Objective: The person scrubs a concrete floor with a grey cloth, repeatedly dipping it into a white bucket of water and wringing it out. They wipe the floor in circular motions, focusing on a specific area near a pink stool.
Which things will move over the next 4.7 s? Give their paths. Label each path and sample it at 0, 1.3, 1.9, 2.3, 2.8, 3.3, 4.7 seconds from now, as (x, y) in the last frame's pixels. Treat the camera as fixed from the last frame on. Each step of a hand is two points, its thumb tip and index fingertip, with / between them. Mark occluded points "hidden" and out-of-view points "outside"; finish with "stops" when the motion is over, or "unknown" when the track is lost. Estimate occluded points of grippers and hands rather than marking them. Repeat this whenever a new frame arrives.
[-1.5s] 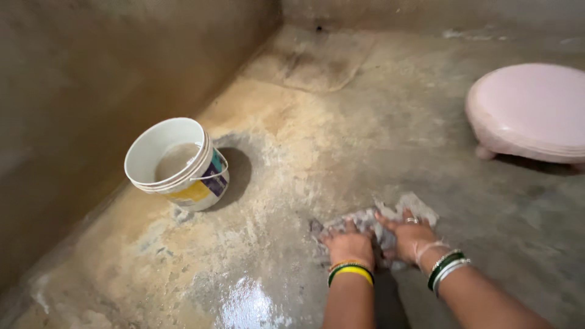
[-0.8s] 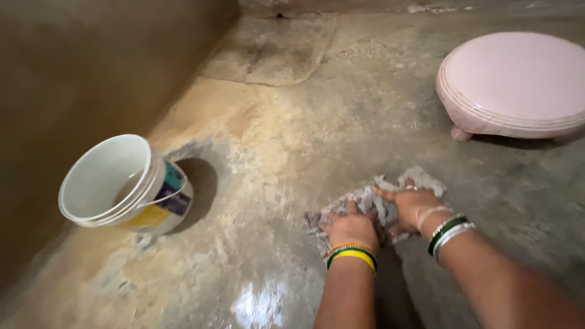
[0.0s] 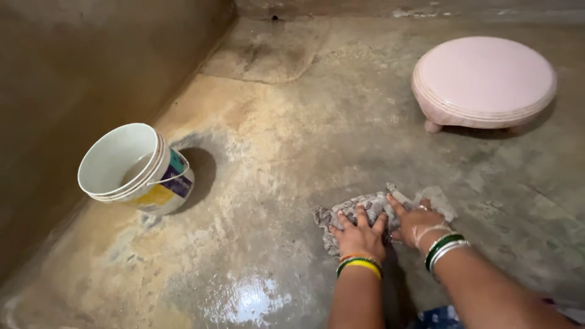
grey cloth: (380, 212) (349, 222) (324, 187) (321, 170) (333, 248) (319, 205) (318, 218)
left hand: (376, 237)/(379, 215) (344, 246)/(343, 225) (319, 202)/(319, 185) (318, 187)/(316, 176) (332, 275)/(330, 250) (314, 224)/(315, 206) (319, 238)/(313, 222)
right hand: (392, 237)/(389, 195) (367, 264)/(352, 213) (330, 210)/(326, 177) (327, 192)/(325, 163) (351, 281)/(340, 241) (333, 229)/(323, 197) (325, 240)/(323, 208)

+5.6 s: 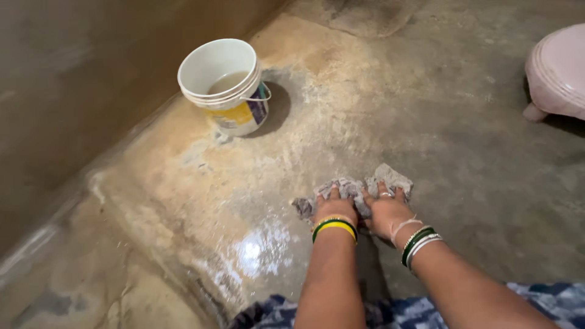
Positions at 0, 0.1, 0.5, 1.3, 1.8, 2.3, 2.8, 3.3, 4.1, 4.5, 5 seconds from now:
grey cloth: (356, 194) (354, 200) (345, 170) (336, 162) (346, 190) (333, 135) (360, 193) (359, 179) (359, 166) (375, 200) (362, 124)
left hand: (353, 210)/(352, 196) (351, 215)/(351, 201) (343, 184)/(341, 171) (333, 174)/(334, 165) (343, 210)/(344, 193) (333, 151)/(332, 137) (363, 211)/(358, 195) (358, 194)/(357, 180) (362, 183)/(358, 167) (375, 217)/(373, 203) (359, 133)/(357, 129)
right hand: (366, 224)/(363, 189) (364, 231)/(362, 196) (350, 192)/(352, 162) (345, 189)/(345, 158) (356, 217)/(355, 181) (338, 156)/(341, 129) (374, 225)/(369, 190) (371, 205)/(369, 171) (372, 192)/(368, 160) (391, 228)/(384, 193) (370, 146)/(370, 119)

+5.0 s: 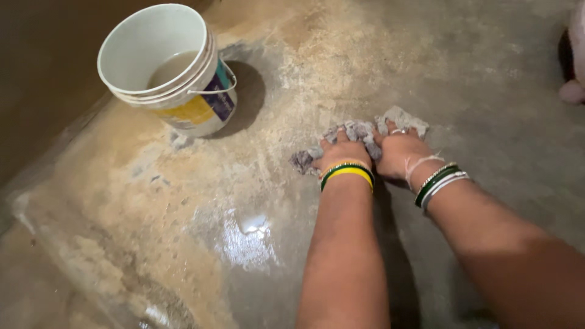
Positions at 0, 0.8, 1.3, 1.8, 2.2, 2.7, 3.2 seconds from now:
grey cloth: (363, 137) (383, 225) (372, 154) (367, 145) (386, 232) (378, 172) (367, 146)
left hand: (361, 152)/(357, 144) (387, 261)/(383, 232) (372, 171)/(369, 158) (372, 165)/(365, 150) (391, 262)/(386, 235) (381, 194)/(376, 174) (369, 166)/(365, 150)
right hand: (375, 165)/(373, 129) (404, 267)/(397, 219) (383, 182)/(380, 146) (381, 175)/(379, 139) (406, 272)/(400, 224) (392, 202)/(389, 161) (379, 175)/(378, 140)

